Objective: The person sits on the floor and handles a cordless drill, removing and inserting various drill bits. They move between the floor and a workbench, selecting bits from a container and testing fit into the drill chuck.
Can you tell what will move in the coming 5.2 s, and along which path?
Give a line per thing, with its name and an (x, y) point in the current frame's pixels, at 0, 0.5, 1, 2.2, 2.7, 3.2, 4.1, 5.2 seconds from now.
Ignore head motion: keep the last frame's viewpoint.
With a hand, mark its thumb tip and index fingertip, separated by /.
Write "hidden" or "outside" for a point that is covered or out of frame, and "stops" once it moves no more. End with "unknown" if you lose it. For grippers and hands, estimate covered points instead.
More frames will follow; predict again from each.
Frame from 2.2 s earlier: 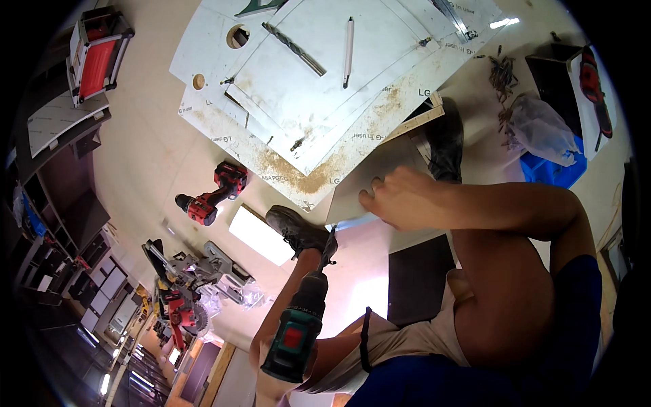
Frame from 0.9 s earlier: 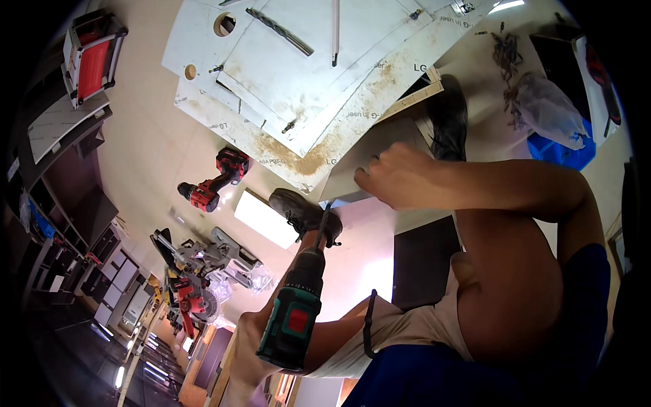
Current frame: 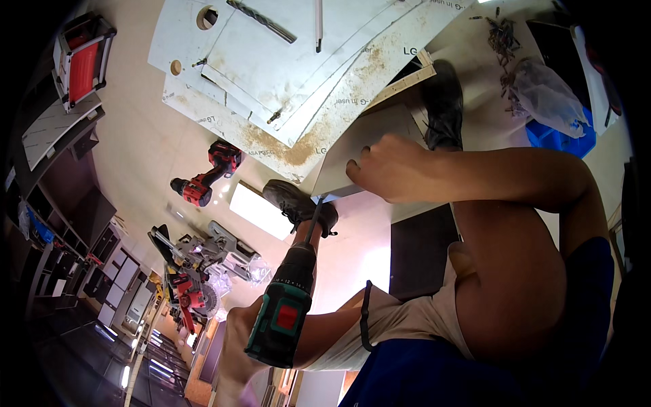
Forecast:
green and black cordless drill: (282, 308) (283, 309) (284, 310) (278, 308) (265, 300) (261, 298) (262, 297) (282, 305)
gray laminated board: (345, 158) (345, 160) (349, 165) (337, 168) (335, 166) (333, 166) (333, 168) (328, 170)
left hand: (294, 338)/(277, 311) (296, 331)/(279, 309) (297, 339)/(282, 315) (277, 329)/(273, 314) (274, 329)/(262, 305) (272, 328)/(258, 300) (274, 331)/(261, 300) (286, 336)/(274, 306)
right hand: (382, 177)/(371, 167) (383, 178)/(369, 166) (383, 181)/(370, 171) (374, 170)/(369, 163) (371, 166)/(368, 160) (370, 165)/(368, 157) stops

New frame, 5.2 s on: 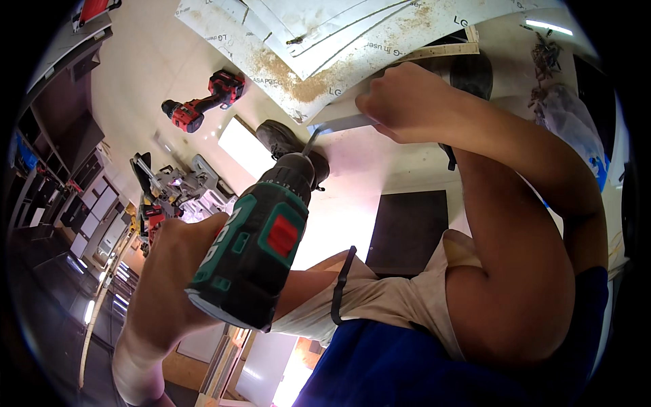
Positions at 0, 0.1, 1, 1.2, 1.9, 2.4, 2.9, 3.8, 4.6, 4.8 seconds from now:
green and black cordless drill: (257, 242) (264, 223) (258, 227) (258, 229) (250, 228) stops
left hand: (253, 280)/(248, 241) (253, 278)/(249, 237) (261, 272)/(251, 232) (262, 273)/(250, 235) (257, 266)/(249, 234) (255, 267)/(245, 237) (253, 263)/(242, 238) (255, 266)/(245, 241) (249, 264)/(244, 237) (248, 264)/(245, 237)

